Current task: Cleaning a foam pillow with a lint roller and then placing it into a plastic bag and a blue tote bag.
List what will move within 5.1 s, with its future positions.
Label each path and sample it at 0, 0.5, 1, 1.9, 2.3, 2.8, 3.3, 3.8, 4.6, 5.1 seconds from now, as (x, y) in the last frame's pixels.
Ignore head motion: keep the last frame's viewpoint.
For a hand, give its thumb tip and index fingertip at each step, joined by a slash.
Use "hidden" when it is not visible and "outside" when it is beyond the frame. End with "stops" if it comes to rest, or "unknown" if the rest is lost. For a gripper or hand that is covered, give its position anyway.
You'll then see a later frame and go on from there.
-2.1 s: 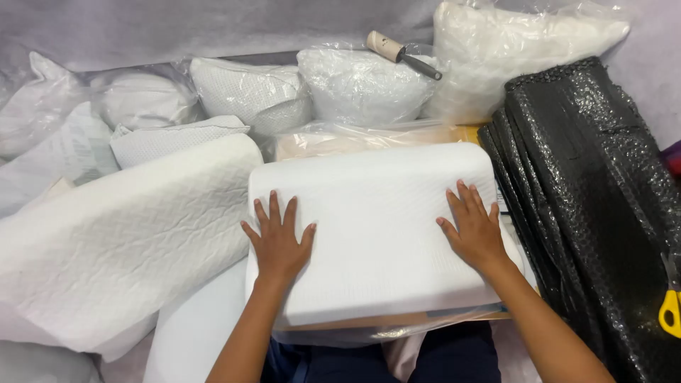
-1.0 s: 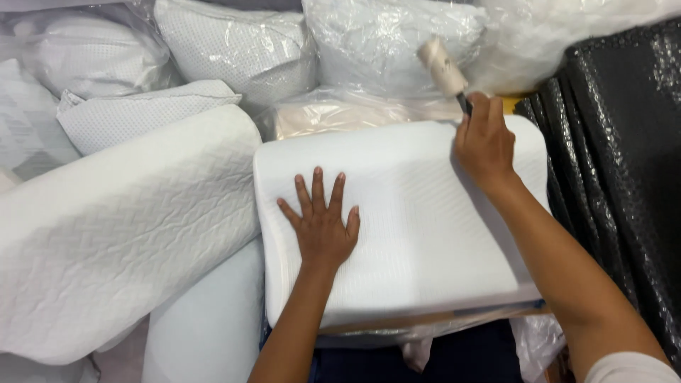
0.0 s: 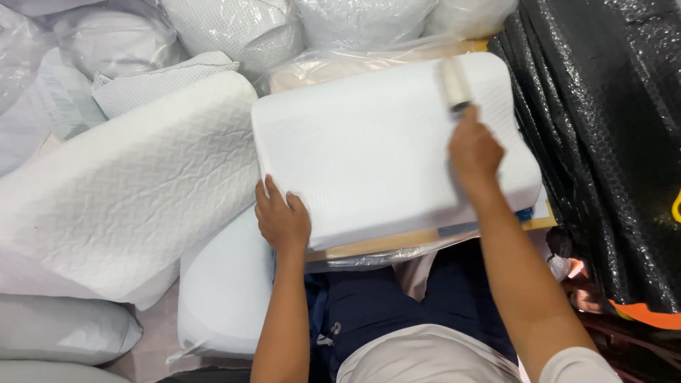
lint roller with gray handle: (458, 99) (485, 90) (354, 194) (485, 110) (354, 181) (343, 111) (435, 66) (343, 192) (343, 240) (546, 158)
left hand: (290, 197)/(268, 178) (290, 199)/(269, 182) (287, 191)/(268, 172) (280, 193)/(262, 175) (283, 193)/(265, 175) (285, 192)/(266, 172) (283, 192)/(264, 173) (282, 193)/(264, 172) (247, 221)/(259, 207) (278, 231)/(252, 208)
right hand: (464, 126)/(469, 114) (486, 117)/(486, 110) (373, 218)/(364, 205) (487, 139)/(487, 129) (377, 204)/(368, 192) (355, 141)/(352, 123) (444, 90)/(441, 80) (365, 213)/(357, 200) (360, 261)/(361, 242) (516, 186)/(533, 185)

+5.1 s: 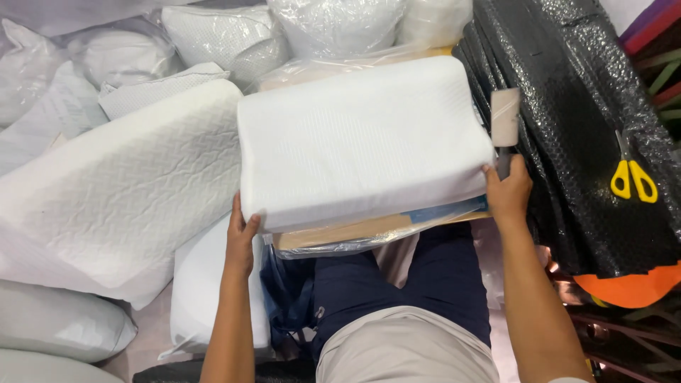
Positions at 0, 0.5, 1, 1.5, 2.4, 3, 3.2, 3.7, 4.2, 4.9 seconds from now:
white contoured foam pillow: (362, 145) (354, 117) (380, 93) (356, 69) (368, 133) stops
lint roller with gray handle: (504, 138) (510, 70) (348, 149) (562, 33) (455, 86) (325, 104) (451, 71) (282, 133) (482, 134) (397, 185)
left hand: (259, 211)/(237, 193) (238, 148)/(220, 145) (237, 136)/(227, 142) (195, 98)/(191, 100) (291, 152)/(271, 139) (283, 155)/(267, 138) (280, 155)/(264, 137) (254, 163)/(234, 144) (272, 169)/(253, 150) (263, 168)/(253, 151)
right hand: (484, 170)/(499, 168) (499, 102)/(510, 110) (354, 185)/(362, 178) (499, 57)/(516, 46) (457, 109)/(466, 99) (334, 127)/(334, 116) (449, 91)/(451, 88) (294, 157)/(291, 141) (482, 158)/(491, 150) (403, 217)/(405, 204)

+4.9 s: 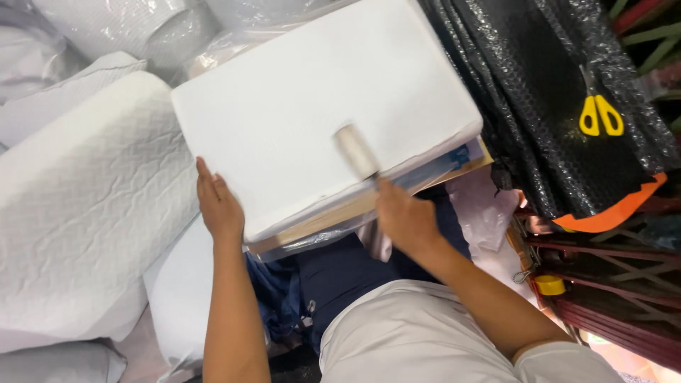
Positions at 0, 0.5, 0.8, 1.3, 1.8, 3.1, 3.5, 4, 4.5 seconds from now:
white contoured foam pillow: (325, 117) (325, 117) (325, 117) (325, 117) (325, 117) (330, 131) (342, 138) (329, 91) (328, 88)
lint roller with gray handle: (366, 167) (360, 177) (380, 152) (310, 180) (308, 93) (457, 136) outside (324, 109) (522, 38)
left hand: (216, 176)/(199, 158) (220, 175)/(202, 166) (211, 181)/(194, 172) (200, 192)/(187, 177) (224, 216)/(209, 202) (216, 224)/(228, 214) (221, 222)/(142, 209) (178, 163)/(152, 177) (195, 172)/(140, 165)
right hand: (379, 199)/(378, 185) (367, 211)/(364, 200) (401, 176)/(401, 166) (330, 205)/(322, 188) (324, 115)/(325, 103) (452, 159)/(467, 147) (495, 43)/(524, 37) (340, 155)/(340, 131) (477, 65)/(514, 48)

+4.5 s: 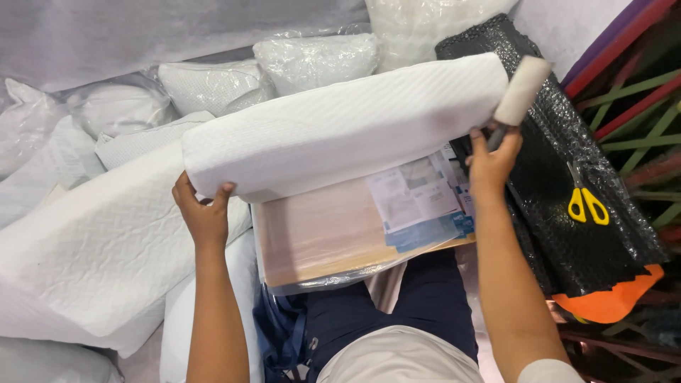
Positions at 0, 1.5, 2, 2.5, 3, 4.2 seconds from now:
white contoured foam pillow: (346, 128) (344, 168) (355, 183) (355, 174) (356, 183) (354, 191)
lint roller with gray handle: (511, 111) (312, 154) (415, 135) (362, 200) (355, 244) (443, 196)
left hand: (235, 177)/(197, 167) (249, 180)/(234, 172) (250, 203)/(247, 203) (246, 222)/(243, 219) (254, 236)/(249, 232) (266, 250)/(257, 236)
right hand: (474, 128)/(504, 117) (326, 174)/(322, 162) (409, 160)/(414, 150) (378, 222)/(371, 207) (369, 268)/(366, 253) (444, 221)/(451, 215)

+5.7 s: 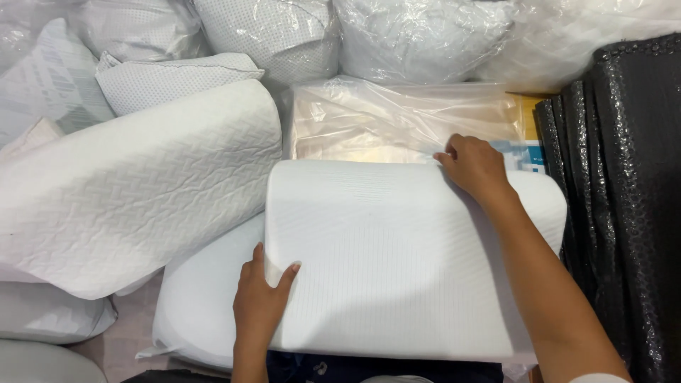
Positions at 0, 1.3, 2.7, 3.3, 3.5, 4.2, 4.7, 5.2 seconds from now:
white contoured foam pillow: (410, 257) (373, 215) (414, 213) (441, 223) stops
clear plastic bag: outside outside outside outside (341, 290) (391, 310) (407, 245) (414, 255)
left hand: (296, 264)/(257, 249) (265, 232)/(258, 221) (298, 320)/(284, 299) (352, 304)/(359, 286) (265, 243)/(270, 223) (231, 212)/(249, 198) (275, 274)/(236, 245) (291, 275)/(269, 257)
right hand: (438, 156)/(452, 160) (591, 251)/(599, 238) outside outside outside/(565, 357) (556, 274)/(554, 258) (574, 255)/(562, 245) (519, 310)/(522, 302)

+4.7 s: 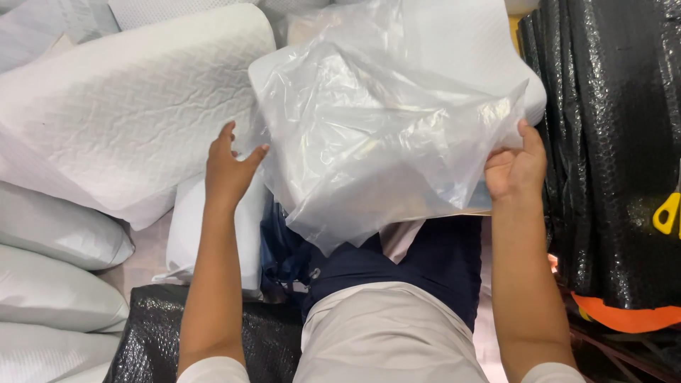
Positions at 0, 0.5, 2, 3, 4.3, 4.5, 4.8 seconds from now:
white contoured foam pillow: (399, 90) (399, 90) (399, 90) (389, 96) (384, 162) stops
clear plastic bag: (383, 133) (383, 123) (226, 58) (174, 76) (219, 73) (221, 81) (200, 73)
left hand: (267, 149)/(233, 127) (281, 158)/(263, 148) (386, 150)/(355, 106) (238, 165)/(246, 147) (202, 183)/(192, 161) (195, 194)/(233, 193) (166, 193)/(159, 178)
right hand: (523, 122)/(516, 120) (474, 172)/(479, 169) (382, 89)/(396, 78) (526, 102)/(529, 101) (355, 40)/(347, 30) (358, 83)/(349, 75) (324, 60)/(335, 51)

